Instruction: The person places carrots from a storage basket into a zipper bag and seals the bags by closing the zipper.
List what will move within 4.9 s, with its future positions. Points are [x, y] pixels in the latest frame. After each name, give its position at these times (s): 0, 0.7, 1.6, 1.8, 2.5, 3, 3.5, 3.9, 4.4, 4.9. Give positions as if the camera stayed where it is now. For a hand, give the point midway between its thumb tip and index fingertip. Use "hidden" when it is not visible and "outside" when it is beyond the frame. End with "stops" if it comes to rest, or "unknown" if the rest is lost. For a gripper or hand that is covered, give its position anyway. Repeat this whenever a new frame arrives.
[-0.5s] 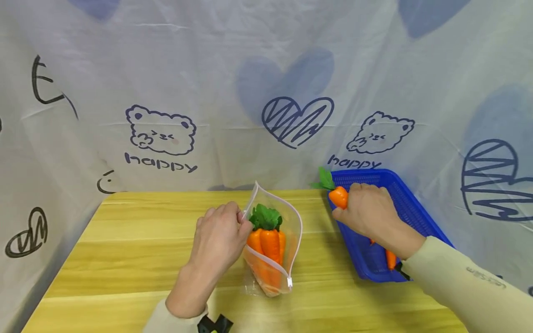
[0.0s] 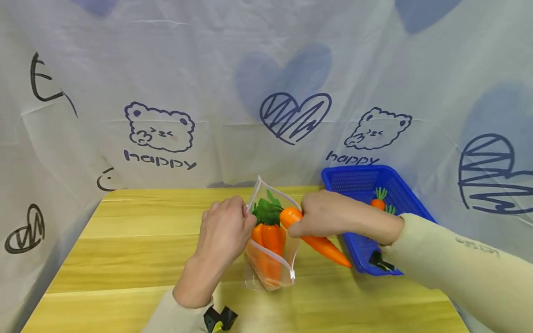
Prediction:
toy carrot with broad leaves: [313, 236] hidden [266, 240] stops
toy carrot with spiky leaves: [378, 205] [378, 205] [378, 205] [378, 205] [378, 205] [378, 205] [377, 213] [369, 219] [363, 222] [363, 217]
left hand: [245, 215] [248, 215] [230, 219] [231, 219] [239, 217] stops
right hand: [299, 226] [258, 223] [298, 221] [297, 221] [346, 197] [371, 198] [370, 210] [361, 218] [355, 216] [351, 213]

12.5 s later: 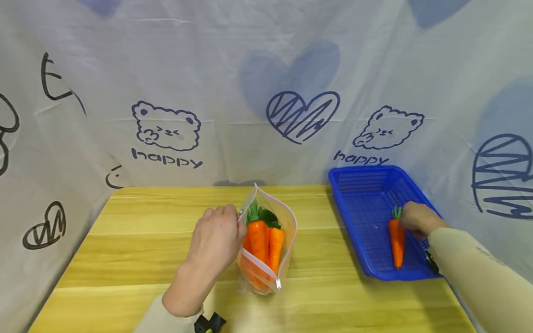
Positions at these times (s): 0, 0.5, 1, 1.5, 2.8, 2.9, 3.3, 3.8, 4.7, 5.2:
toy carrot with spiky leaves: [388, 233] [384, 231] [380, 228] [376, 224] [344, 207] [330, 205] [281, 194] [268, 241] [257, 242] [270, 240]
left hand: [235, 222] [234, 224] [234, 223] [234, 225] [238, 222] [240, 222] [242, 222] [243, 220] [236, 214] [243, 211]

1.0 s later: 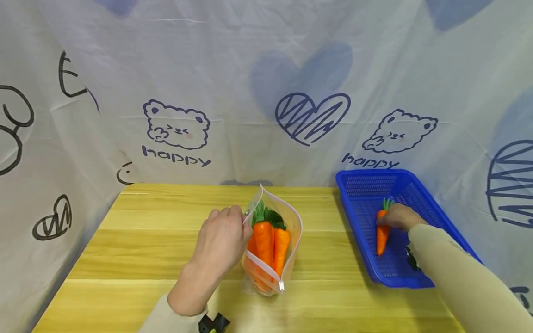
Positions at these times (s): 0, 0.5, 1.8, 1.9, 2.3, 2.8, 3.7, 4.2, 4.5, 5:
toy carrot with spiky leaves: [388, 233] [383, 229] [352, 212] [338, 210] [289, 197] [275, 243] [264, 245] [277, 243] [272, 245] [278, 250]
left hand: [241, 224] [241, 226] [245, 223] [246, 223] [248, 223] [249, 221] [242, 215] [250, 212] [247, 218] [246, 200]

